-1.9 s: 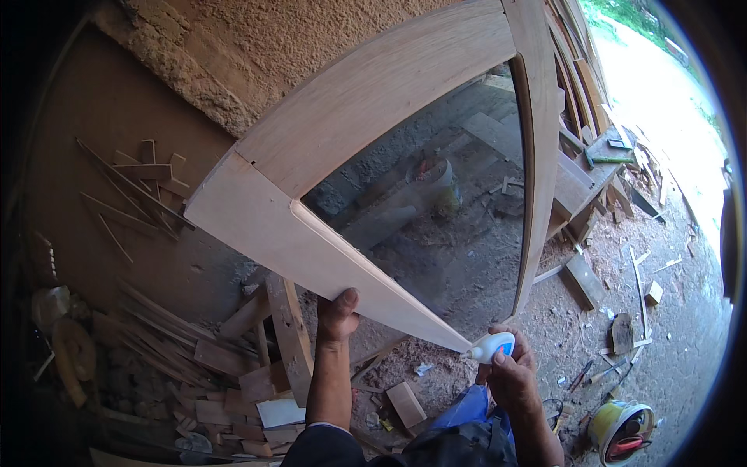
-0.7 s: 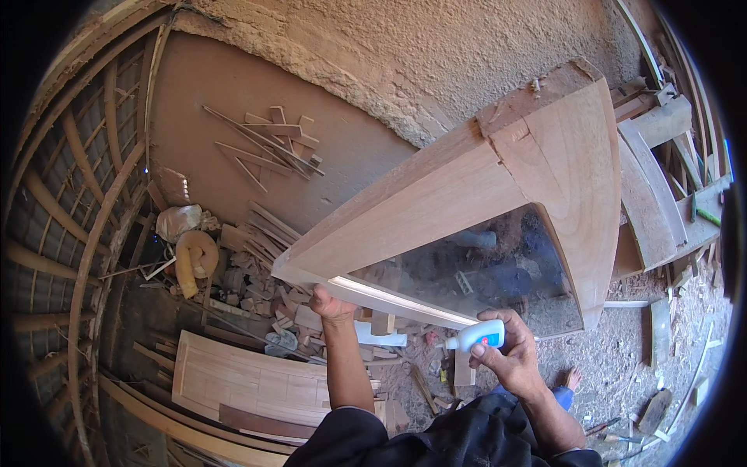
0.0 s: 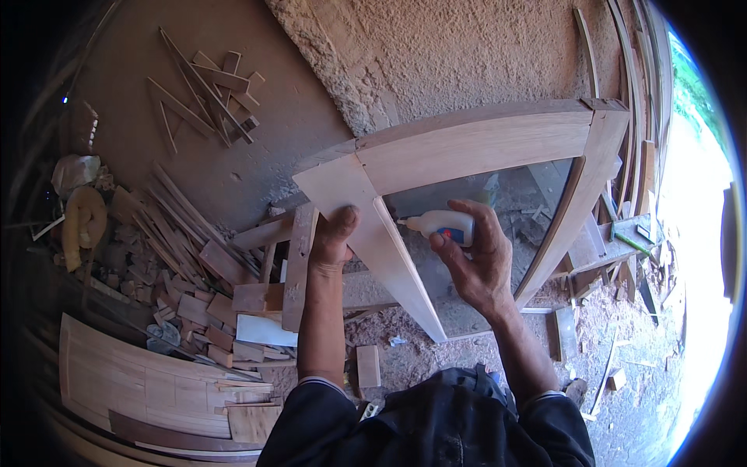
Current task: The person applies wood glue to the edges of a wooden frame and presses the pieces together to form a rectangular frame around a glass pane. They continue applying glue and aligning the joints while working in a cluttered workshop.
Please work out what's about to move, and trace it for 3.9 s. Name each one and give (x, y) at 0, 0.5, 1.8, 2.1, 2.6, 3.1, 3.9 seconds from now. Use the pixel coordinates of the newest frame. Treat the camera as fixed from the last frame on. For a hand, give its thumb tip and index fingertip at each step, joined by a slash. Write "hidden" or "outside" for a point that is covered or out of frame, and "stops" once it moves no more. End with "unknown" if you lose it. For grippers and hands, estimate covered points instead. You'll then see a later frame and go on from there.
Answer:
small white glue bottle: (444, 226) (429, 208) (424, 203) (416, 184) (419, 187) (421, 201) (430, 235)
left hand: (353, 216)/(363, 179) (359, 211)/(372, 175) (360, 205)/(370, 170) (360, 202)/(368, 170) stops
right hand: (435, 239)/(451, 205) (429, 222)/(439, 186) (422, 214)/(422, 182) (419, 199)/(416, 168) (420, 200)/(418, 171) (419, 213)/(418, 186) (431, 244)/(435, 223)

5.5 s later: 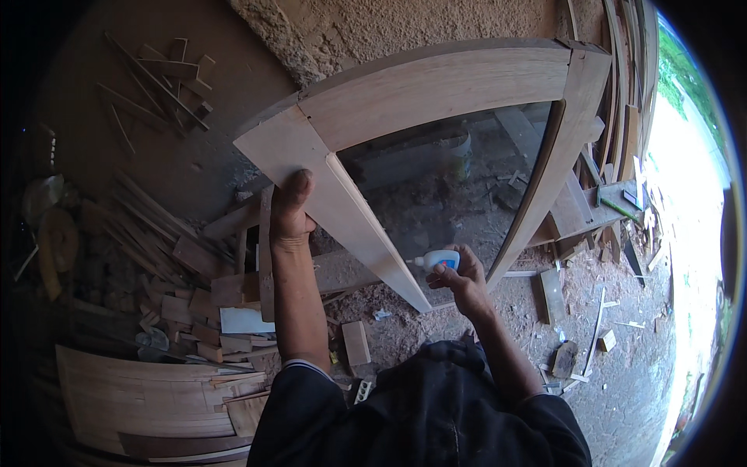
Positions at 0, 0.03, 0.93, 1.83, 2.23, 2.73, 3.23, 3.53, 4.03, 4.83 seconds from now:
wooden frame with glass pane: (444, 187) (442, 187) (429, 185) (433, 193) (435, 198) (430, 180) (427, 175) (428, 174) (435, 178) (436, 167)
small white glue bottle: (439, 260) (440, 263) (598, 207) (594, 164) (585, 164) (571, 147) (564, 142) (563, 142) (578, 199) (558, 263)
left hand: (303, 180)/(325, 151) (302, 180)/(324, 151) (282, 211)/(290, 181) (300, 246)/(293, 233) (310, 242)/(301, 228) (315, 213)/(309, 201) (318, 200)/(313, 190) (320, 198)/(317, 188) (327, 202)/(331, 191) (336, 189)/(345, 179)
right hand: (438, 264)/(442, 252) (439, 267)/(442, 255) (592, 211)/(587, 200) (590, 163)/(585, 167) (580, 161)/(577, 165) (566, 144)/(563, 150) (559, 140)/(555, 147) (559, 140)/(555, 146) (577, 203)/(571, 199) (556, 270)/(555, 257)

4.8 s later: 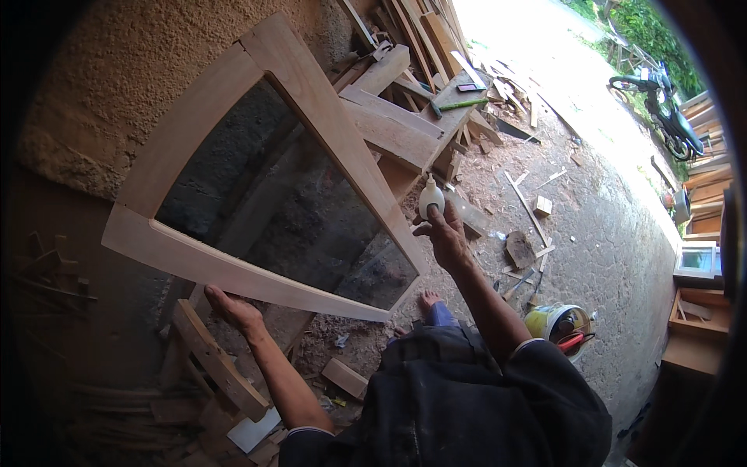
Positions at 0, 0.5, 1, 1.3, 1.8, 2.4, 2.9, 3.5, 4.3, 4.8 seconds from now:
wooden frame with glass pane: (278, 201) (301, 226) stops
small white glue bottle: (431, 200) (379, 304) (398, 290) (443, 263) (478, 239) (525, 239) (534, 282) (500, 213) (572, 218) (574, 285)
left hand: (206, 289)/(211, 272) (350, 312)/(342, 283) (416, 288)/(409, 271) (458, 261)/(452, 254) (487, 244)/(489, 241) (534, 250)/(533, 246) (544, 290)/(542, 287) (512, 215)/(509, 215) (580, 226)/(575, 228) (575, 293)/(572, 293)
right hand: (432, 208)/(425, 197) (386, 314)/(376, 303) (417, 307)/(410, 294) (469, 310)/(468, 307) (474, 350)/(471, 352) (457, 356)/(453, 357) (478, 366)/(474, 365) (513, 332)/(509, 332) (474, 347)/(469, 347) (465, 360)/(461, 359)

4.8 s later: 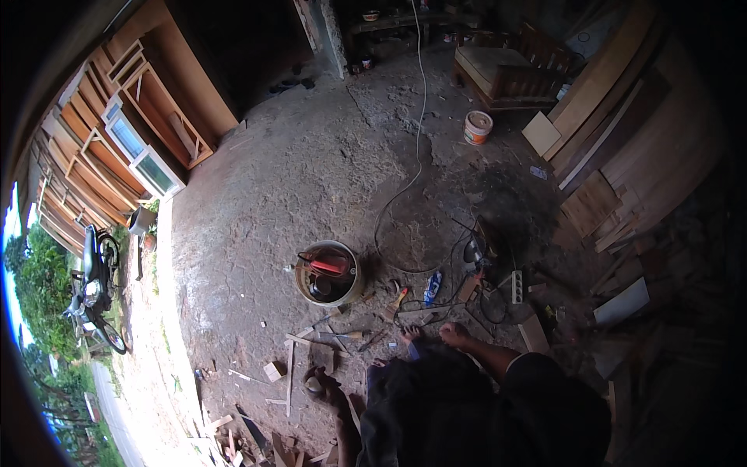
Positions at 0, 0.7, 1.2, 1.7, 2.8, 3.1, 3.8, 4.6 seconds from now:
small white glue bottle: (314, 383) (336, 345) (319, 346) (332, 326) (373, 326) (367, 320) (364, 163) (324, 83)
left hand: (317, 375)/(319, 373) (346, 341)/(343, 337) (331, 341)/(331, 339) (345, 324)/(344, 320) (385, 319)/(383, 316) (377, 311)/(376, 309) (373, 155)/(369, 158) (331, 80)/(331, 82)
right hand: (439, 334)/(440, 334) (453, 348)/(453, 347) (439, 357)/(439, 359) (424, 382)/(425, 382) (493, 352)/(496, 352) (495, 323)/(496, 325) (414, 147)/(414, 147) (438, 133)/(439, 137)

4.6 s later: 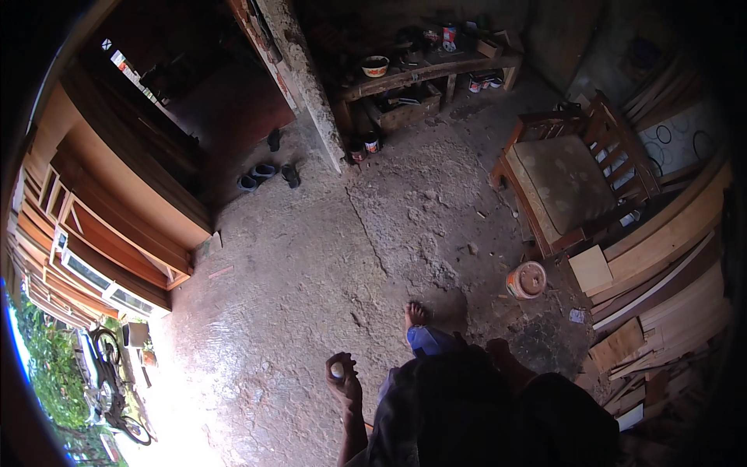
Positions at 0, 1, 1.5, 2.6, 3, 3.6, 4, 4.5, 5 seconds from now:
small white glue bottle: (337, 370) (323, 115) (352, 76) (399, 51) (404, 39) (395, 31) (392, 38) (395, 39) (401, 35)
small clear plastic bag: hidden hidden hidden (435, 68) (424, 34) (394, 23) stops
left hand: (347, 358)/(346, 356) (332, 109)/(333, 112) (356, 70)/(356, 78) (401, 53)/(400, 55) (408, 37)/(406, 39) (399, 27)/(397, 27) (394, 32)/(391, 35) (400, 34)/(394, 35) (402, 29)/(394, 31)
right hand: (486, 342)/(486, 342) (421, 154)/(420, 156) (424, 105)/(424, 106) (441, 67)/(440, 66) (422, 34)/(421, 35) (403, 25)/(400, 25) (399, 29)/(394, 29) stops

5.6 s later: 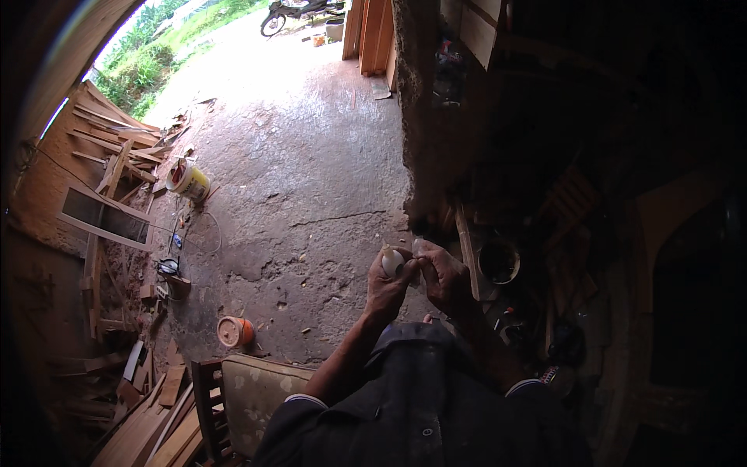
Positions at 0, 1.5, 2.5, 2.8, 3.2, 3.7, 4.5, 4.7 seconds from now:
small white glue bottle: (392, 262) (370, 269) (352, 272) (356, 268) (353, 268) (340, 250) stops
small clear plastic bag: (420, 257) (393, 261) (376, 267) (377, 261) (379, 255) (367, 242) (363, 229) (380, 224)
left hand: (415, 261)/(410, 257) (389, 263)/(388, 262) (369, 265)/(369, 266) (370, 262)/(368, 262) (363, 265)/(360, 267) (353, 241)/(351, 239) (357, 243)/(354, 242) (350, 243)/(352, 242)
right hand: (422, 262)/(423, 256) (396, 254)/(395, 254) (380, 257)/(380, 256) (381, 261)/(376, 260) (393, 239)/(387, 235) (363, 251)/(357, 237) (375, 232)/(374, 241) (387, 218)/(387, 225)

